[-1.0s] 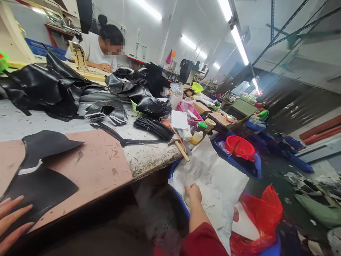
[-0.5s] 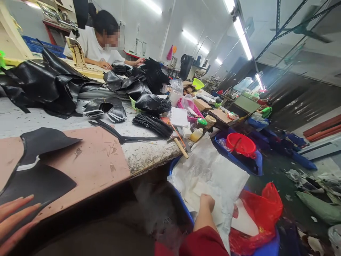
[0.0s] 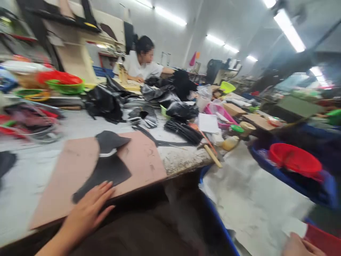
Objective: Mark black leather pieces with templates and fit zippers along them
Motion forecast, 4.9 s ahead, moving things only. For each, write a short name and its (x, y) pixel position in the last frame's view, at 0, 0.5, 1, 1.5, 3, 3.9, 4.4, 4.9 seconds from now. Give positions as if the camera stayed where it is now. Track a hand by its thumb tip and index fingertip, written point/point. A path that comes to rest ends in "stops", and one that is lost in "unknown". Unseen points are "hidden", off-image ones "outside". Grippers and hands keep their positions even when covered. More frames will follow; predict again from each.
black leather boot upper: (108, 164) (88, 175) (90, 170) stops
white template piece: (295, 228) (105, 187) (68, 211) (63, 209) (77, 205) (82, 203) (86, 203) (83, 205)
left hand: (108, 206)/(113, 193) (57, 220)/(68, 217) (30, 229)/(29, 236) (39, 223)/(36, 231) (52, 233)/(67, 223) (74, 227)/(73, 216) (75, 201)/(86, 193) (81, 210)/(84, 188)
right hand: (277, 216)/(278, 222) (119, 183)/(130, 185) (78, 202)/(88, 191) (86, 196)/(84, 186) (86, 195)/(90, 194) (89, 194)/(90, 196) (92, 193)/(91, 196) (91, 207)/(85, 192)

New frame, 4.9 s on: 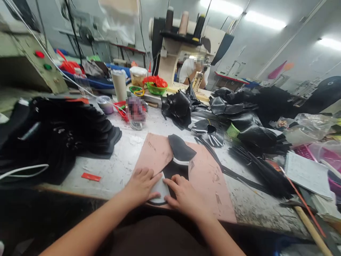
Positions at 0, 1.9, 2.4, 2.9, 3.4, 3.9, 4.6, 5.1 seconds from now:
black leather boot upper: (177, 162) (176, 200) (177, 198) (174, 205) (166, 203) (171, 199) stops
white template piece: (159, 189) (132, 248) (131, 243) (120, 227) hidden hidden hidden hidden
white template piece: hidden hidden hidden hidden (180, 187) (175, 176) stops
left hand: (157, 192)/(160, 174) (175, 192)/(175, 187) (163, 221)/(172, 188) (161, 222)/(170, 194) (163, 179)/(165, 184) (161, 178)/(162, 184) (163, 178)/(163, 183) (161, 179)/(165, 183)

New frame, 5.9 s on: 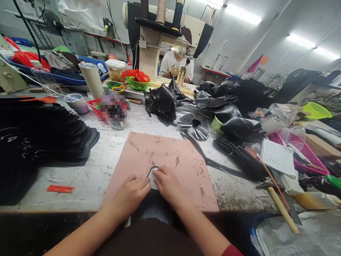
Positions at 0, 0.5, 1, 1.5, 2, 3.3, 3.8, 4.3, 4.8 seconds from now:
black leather boot upper: (153, 206) (153, 206) (155, 207) (165, 185) (143, 157) (184, 151) (173, 127) (165, 109) (159, 152)
white template piece: (153, 179) (150, 180) (162, 182) (162, 159) (131, 135) hidden hidden hidden hidden
black zipper: (196, 145) (196, 145) (196, 145) (196, 145) (186, 145) (166, 189) (159, 200) (163, 200) (156, 197)
left hand: (144, 185)/(146, 191) (139, 196)/(144, 189) (137, 195)/(138, 188) (150, 168)/(151, 156) (126, 140)/(117, 128) (154, 160)/(151, 161) (135, 194)/(144, 185) (137, 191)/(141, 194) (136, 187)/(141, 184)
right hand: (156, 179)/(150, 174) (153, 184)/(151, 174) (169, 195)/(164, 189) (204, 174)/(198, 167) (184, 153)/(187, 143) (194, 151)/(192, 151) unknown

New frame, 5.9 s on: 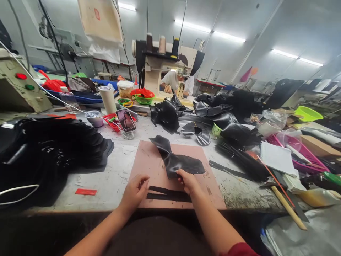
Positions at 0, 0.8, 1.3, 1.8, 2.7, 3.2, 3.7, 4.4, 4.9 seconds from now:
black leather boot upper: (176, 160) (175, 166) (174, 171) (174, 171) (172, 169) (172, 170) (171, 169) stops
black zipper: (169, 194) (182, 197) (162, 198) (162, 199) (170, 195) (173, 198) (197, 191) (203, 190) (203, 189)
left hand: (147, 182)/(150, 182) (148, 202)/(153, 202) (149, 201)/(153, 202) (150, 202)/(153, 203) (160, 206)/(162, 193) (167, 205)/(163, 192) (170, 212)/(170, 191) (170, 210)/(172, 193) (172, 212)/(175, 191)

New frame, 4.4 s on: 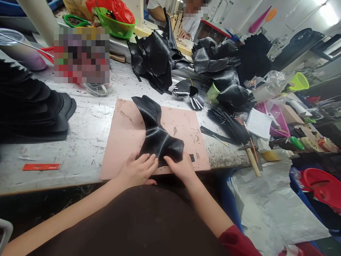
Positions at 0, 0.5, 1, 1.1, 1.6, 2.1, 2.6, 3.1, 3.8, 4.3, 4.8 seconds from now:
black leather boot upper: (157, 137) (157, 135) (153, 136) (152, 140) (145, 146) (149, 146) (149, 143) (150, 143) (151, 142) stops
black zipper: (191, 158) (191, 157) (142, 151) (134, 155) (123, 163) (130, 162) (127, 158) (130, 157) (131, 154) (128, 153) (135, 153)
left hand: (155, 177)/(157, 161) (156, 179)/(160, 159) (145, 169)/(142, 161) (139, 165)/(140, 165) (138, 160)/(135, 154) (142, 160)/(139, 158) (148, 161)/(147, 163) (150, 159)/(149, 161) (152, 162)/(149, 155) (155, 157)/(149, 151) (158, 160)/(154, 154)
right hand: (166, 156)/(168, 152) (166, 156)/(167, 150) (165, 154)/(165, 146) (157, 157)/(158, 148) (148, 168)/(152, 154) (153, 165)/(155, 159) (153, 164)/(153, 156) (156, 164)/(155, 155) (156, 163)/(155, 155) (159, 160)/(156, 157) (160, 160)/(160, 159)

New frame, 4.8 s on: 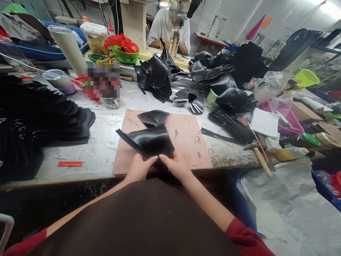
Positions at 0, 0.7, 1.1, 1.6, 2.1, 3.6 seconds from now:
black zipper: (140, 149) (140, 150) (139, 150) (140, 149) (138, 149) (153, 156)
left hand: (159, 155)/(157, 151) (161, 155)/(158, 152) (160, 156)/(158, 152) (164, 157)/(162, 152) (162, 159)/(161, 155) (164, 171)/(166, 172)
right hand: (160, 155)/(161, 155) (164, 162)/(164, 160) (165, 160)/(162, 157) (165, 160)/(164, 150) (167, 159)/(170, 151) (175, 151)/(173, 147)

